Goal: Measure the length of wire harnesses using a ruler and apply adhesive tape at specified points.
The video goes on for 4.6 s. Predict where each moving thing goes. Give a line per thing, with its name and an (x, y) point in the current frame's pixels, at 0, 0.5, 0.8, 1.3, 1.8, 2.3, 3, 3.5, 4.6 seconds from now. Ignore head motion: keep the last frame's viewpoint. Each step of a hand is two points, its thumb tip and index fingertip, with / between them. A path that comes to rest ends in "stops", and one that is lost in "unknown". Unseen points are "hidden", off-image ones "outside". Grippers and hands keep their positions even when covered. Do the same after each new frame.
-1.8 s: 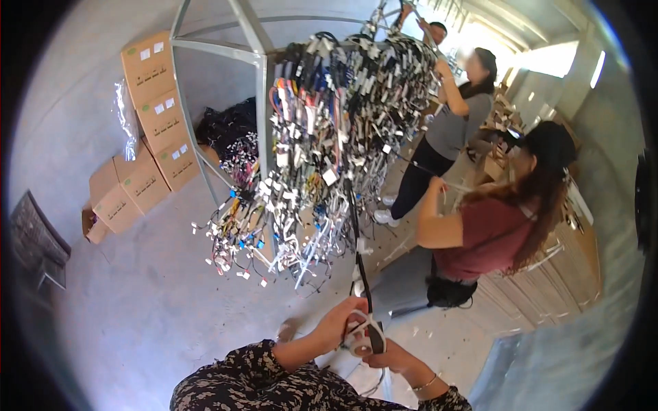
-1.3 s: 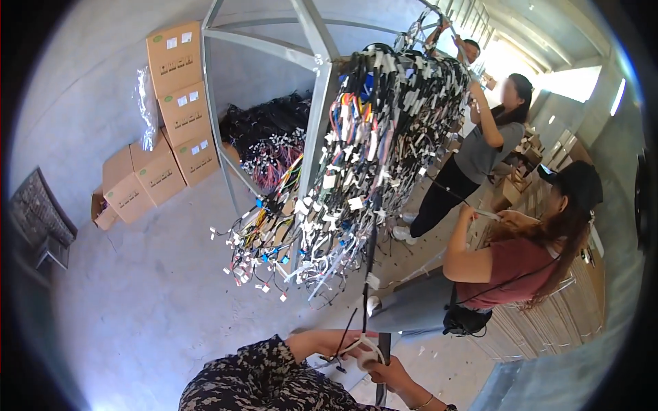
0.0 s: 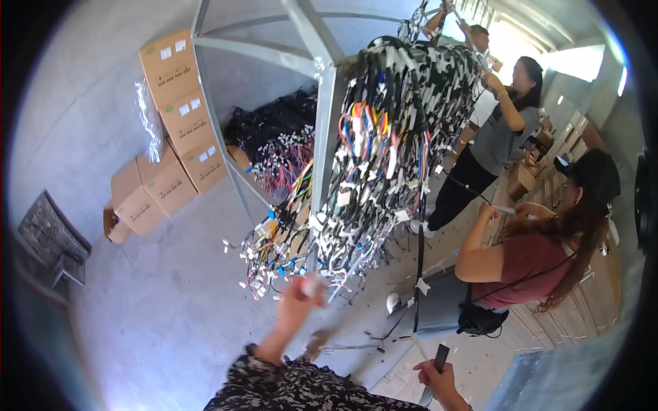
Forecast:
white tape roll: (311, 289) (269, 50) (281, 46) stops
red tape roll: (305, 287) (270, 41) (276, 39) (273, 32) (247, 40) (250, 39) (256, 38) stops
steel ruler: (434, 374) (428, 368) (425, 363) (423, 363) (420, 368) (437, 385) hidden hidden (440, 235)
black wire harness: (421, 252) (420, 245) (417, 242) (417, 241) (412, 252) (426, 249) (437, 179) (358, 8) (405, 193)
left hand: (323, 293)/(315, 279) (262, 61)/(267, 35) (273, 59)/(275, 41) (265, 30)/(266, 34) (244, 41)/(248, 35) (305, 52)/(325, 26) (424, 140)/(414, 121) outside (408, 211)/(405, 198)
right hand: (423, 362)/(414, 369) (424, 351)/(414, 361) (422, 347)/(411, 358) (420, 347)/(408, 358) (418, 351)/(406, 359) (454, 371)/(442, 379) (446, 332)/(436, 330) (429, 296)/(417, 302) (405, 245)/(417, 202)

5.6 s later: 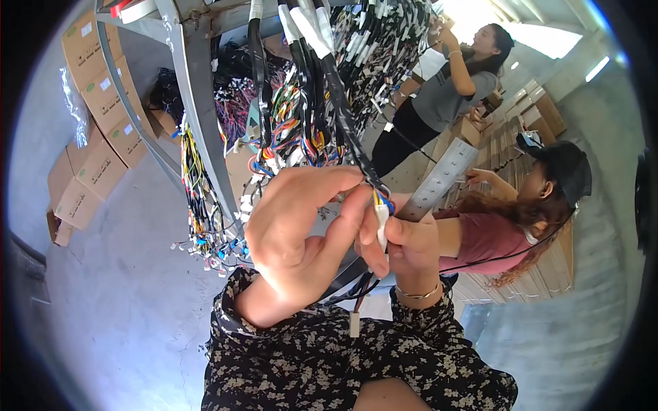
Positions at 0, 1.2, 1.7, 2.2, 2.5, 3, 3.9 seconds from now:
steel ruler: (406, 218) (364, 218) (352, 216) (343, 220) (339, 217) (338, 223) (300, 215)
black wire harness: (372, 183) (310, 189) (303, 188) (293, 188) (290, 189) (286, 191) (297, 166)
left hand: (358, 194)/(351, 179) (304, 196)/(295, 177) (297, 186)/(294, 178) (296, 203)/(289, 196) (294, 200)/(286, 196) (283, 200)/(287, 195) (315, 203)/(305, 212)
right hand: (397, 224)/(357, 236) (315, 233)/(306, 215) (308, 230)/(304, 212) (301, 231)/(298, 205) (297, 232)/(297, 210) (297, 233)/(304, 222) (295, 236)/(307, 228)

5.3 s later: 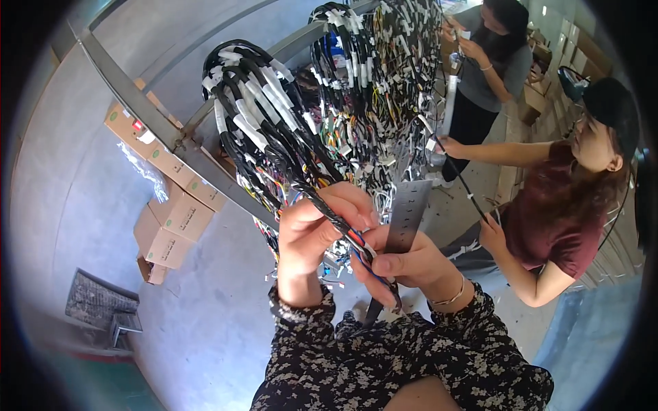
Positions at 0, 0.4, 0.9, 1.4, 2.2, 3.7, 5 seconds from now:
steel ruler: (397, 241) (344, 288) (376, 264) (389, 251) (400, 224) (355, 245) (354, 229)
black wire harness: (335, 221) (299, 228) (310, 238) (317, 233) (293, 242) (306, 230) (306, 226)
black tape scrap: hidden hidden hidden hidden (311, 239) (295, 226) (277, 229)
left hand: (340, 228)/(356, 226) (315, 251)/(318, 261) (335, 249)/(322, 189) (300, 244)/(307, 245) (308, 249)/(304, 238) (287, 237)/(310, 230) (264, 239)/(264, 241)
right hand: (379, 264)/(359, 276) (333, 263)/(324, 253) (354, 280)/(335, 292) (352, 271)/(339, 274) (363, 236)/(349, 219) (316, 263)/(313, 235) (312, 249)/(309, 247)

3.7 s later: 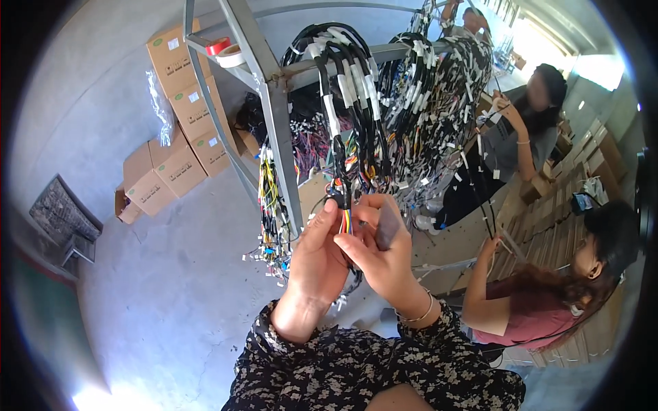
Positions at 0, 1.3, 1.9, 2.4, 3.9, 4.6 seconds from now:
steel ruler: (386, 228) (383, 218) (392, 215) (396, 222) (397, 220) (367, 220)
black wire harness: (345, 203) (342, 202) (351, 194) (354, 203) (315, 219) (281, 229)
black tape scrap: (335, 197) (314, 196) (265, 265) (242, 299) hidden hidden
left hand: (323, 204)/(348, 205) (298, 200)/(296, 203) (351, 209)/(342, 207) (223, 302)/(231, 298) (305, 268)/(325, 252) (283, 301)/(285, 277)
right hand: (344, 235)/(351, 209) (343, 222)/(335, 222) (357, 220)/(348, 222) (374, 216)/(347, 220) (380, 166)/(351, 164) (348, 132)/(334, 169)

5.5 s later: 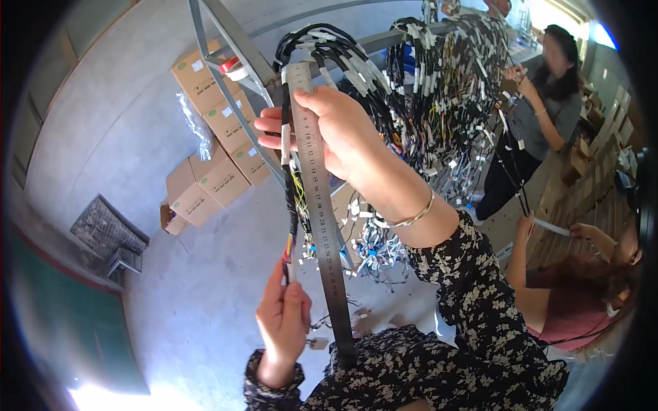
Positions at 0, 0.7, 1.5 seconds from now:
steel ruler: (322, 211) (275, 271) (343, 237)
black wire harness: (292, 216) (242, 212) (290, 213)
left hand: (293, 283)/(283, 256) (231, 274)/(225, 245) (294, 301)/(281, 269)
right hand: (300, 87)/(285, 103) (286, 86)/(277, 100) (308, 78)/(304, 94)

